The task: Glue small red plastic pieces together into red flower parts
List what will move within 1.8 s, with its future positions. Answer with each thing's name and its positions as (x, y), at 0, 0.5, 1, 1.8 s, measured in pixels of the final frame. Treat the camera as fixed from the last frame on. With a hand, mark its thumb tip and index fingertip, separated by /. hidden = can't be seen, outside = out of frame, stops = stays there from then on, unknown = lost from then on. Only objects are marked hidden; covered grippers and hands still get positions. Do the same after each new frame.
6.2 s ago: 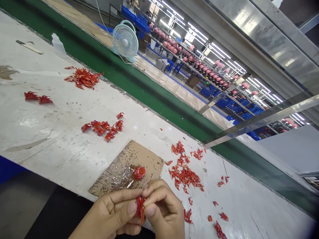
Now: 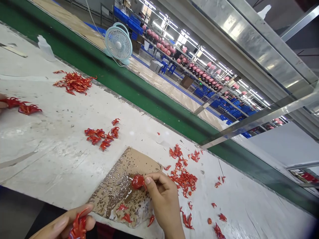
small red plastic petal: (145, 185) (141, 182) (135, 232) (137, 237)
right hand: (146, 178)/(143, 181) (145, 178)/(141, 183) (140, 225)/(134, 224) (144, 224)/(138, 224)

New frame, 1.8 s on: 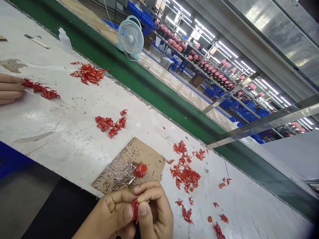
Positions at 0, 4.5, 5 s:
small red plastic petal: hidden (146, 170) (146, 187)
right hand: (145, 203)/(138, 203) (151, 168)/(147, 170) (151, 179)/(147, 180)

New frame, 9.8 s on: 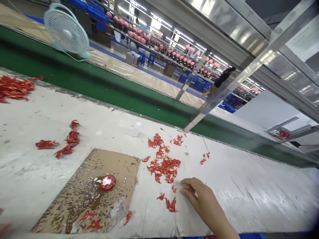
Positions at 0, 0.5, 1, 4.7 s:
small red plastic petal: hidden (97, 189) (81, 217) hidden
right hand: (183, 190)/(181, 191) (97, 184)/(100, 189) (75, 207)/(85, 209) (156, 176)/(153, 174)

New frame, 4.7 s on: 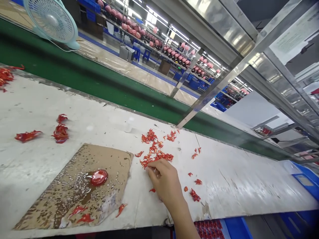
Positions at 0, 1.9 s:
right hand: (149, 169)/(146, 167) (141, 168)/(138, 167)

